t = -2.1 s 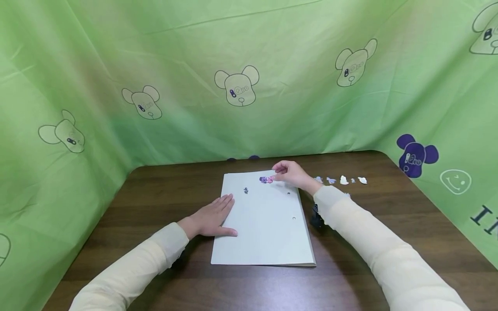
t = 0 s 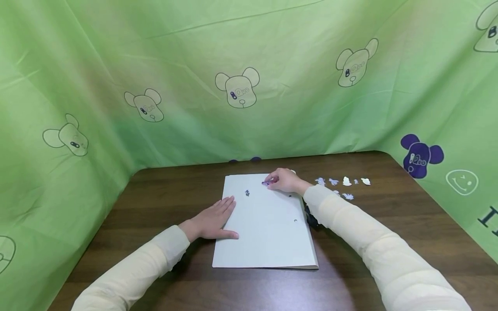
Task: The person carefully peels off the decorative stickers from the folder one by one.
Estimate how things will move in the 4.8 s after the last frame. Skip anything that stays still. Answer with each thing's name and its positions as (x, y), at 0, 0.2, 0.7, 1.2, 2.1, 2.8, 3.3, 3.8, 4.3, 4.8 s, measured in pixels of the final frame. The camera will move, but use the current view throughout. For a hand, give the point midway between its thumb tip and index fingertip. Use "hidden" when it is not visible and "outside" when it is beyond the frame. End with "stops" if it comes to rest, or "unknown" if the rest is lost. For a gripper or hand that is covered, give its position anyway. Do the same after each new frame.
large purple and pink sticker: (267, 182) (265, 182) (268, 177) (272, 173) (286, 176) (309, 176) (331, 180) (351, 185) (363, 194) (362, 195)
right hand: (280, 184) (280, 183) (284, 175) (287, 172) (303, 172) (327, 174) (347, 177) (369, 183) (378, 191) (379, 193)

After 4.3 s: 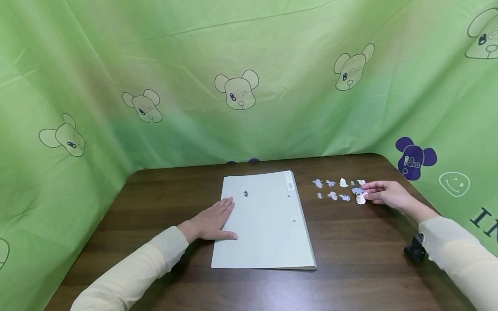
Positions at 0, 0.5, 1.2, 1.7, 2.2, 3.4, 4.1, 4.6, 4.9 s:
right hand: (374, 192) (375, 194) (374, 196) (374, 196) (375, 194) (335, 178) (293, 174) (273, 181) (266, 185)

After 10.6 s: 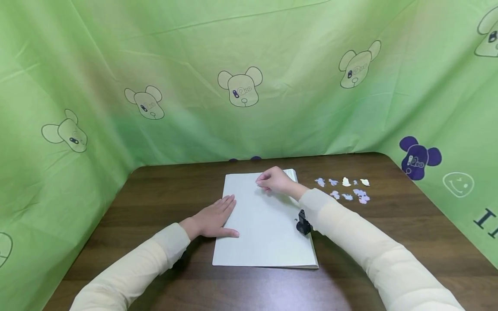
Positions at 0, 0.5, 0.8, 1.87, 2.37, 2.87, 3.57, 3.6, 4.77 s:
small dark blue sticker: hidden (275, 180) (287, 179) (332, 180) (355, 183) (371, 186) (375, 192) stops

